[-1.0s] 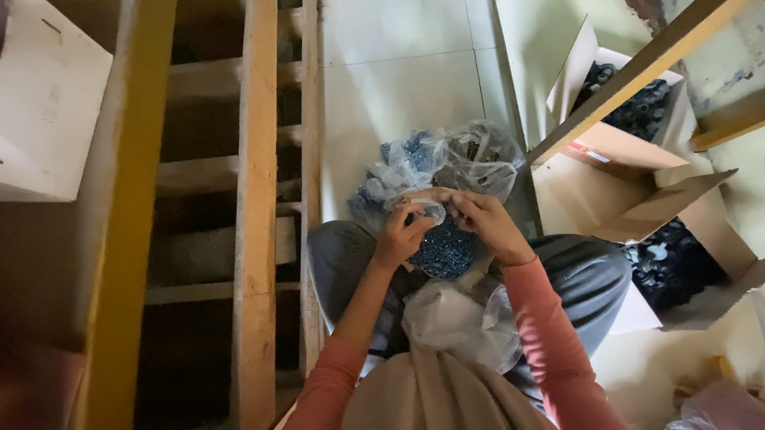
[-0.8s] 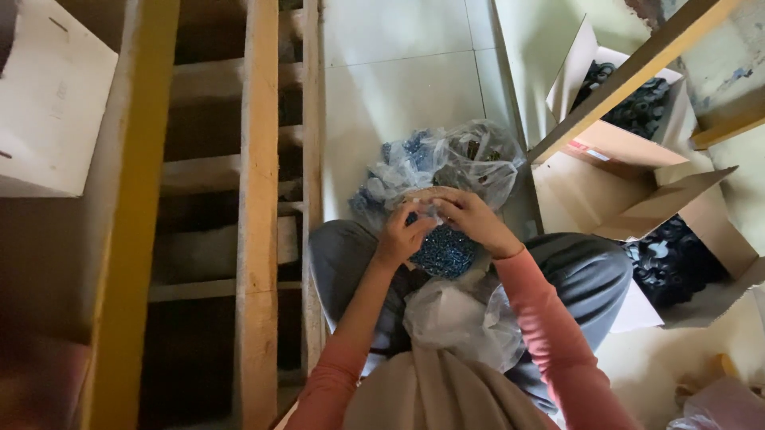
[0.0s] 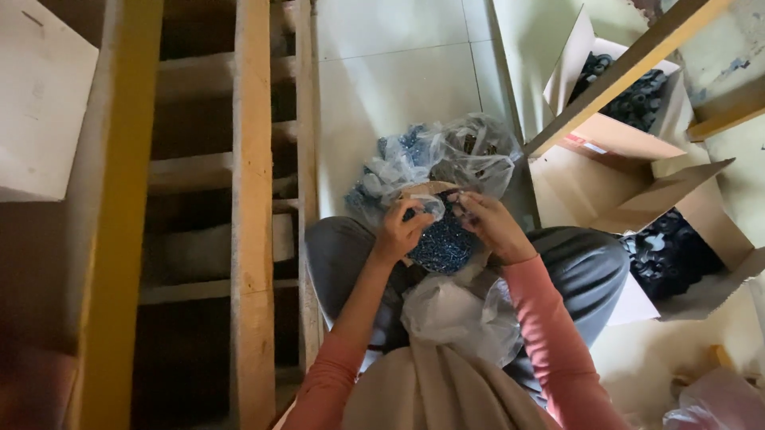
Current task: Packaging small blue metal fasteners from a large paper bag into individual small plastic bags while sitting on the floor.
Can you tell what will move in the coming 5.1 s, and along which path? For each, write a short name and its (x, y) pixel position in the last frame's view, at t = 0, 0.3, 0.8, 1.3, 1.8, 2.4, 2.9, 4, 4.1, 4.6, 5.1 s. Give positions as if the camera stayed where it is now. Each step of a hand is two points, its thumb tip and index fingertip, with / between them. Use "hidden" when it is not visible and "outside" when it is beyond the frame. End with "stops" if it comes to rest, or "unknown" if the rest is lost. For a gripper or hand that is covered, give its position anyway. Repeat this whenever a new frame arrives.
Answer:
right hand: (460, 198)/(453, 199) (437, 205)/(433, 198) (465, 203)/(455, 204) (454, 201)/(446, 189) (461, 195)/(450, 189) (470, 193)/(460, 189) (443, 194)/(437, 198) (431, 203)/(439, 203) (432, 196)/(437, 200) (460, 199)/(460, 196) (467, 193)/(459, 185)

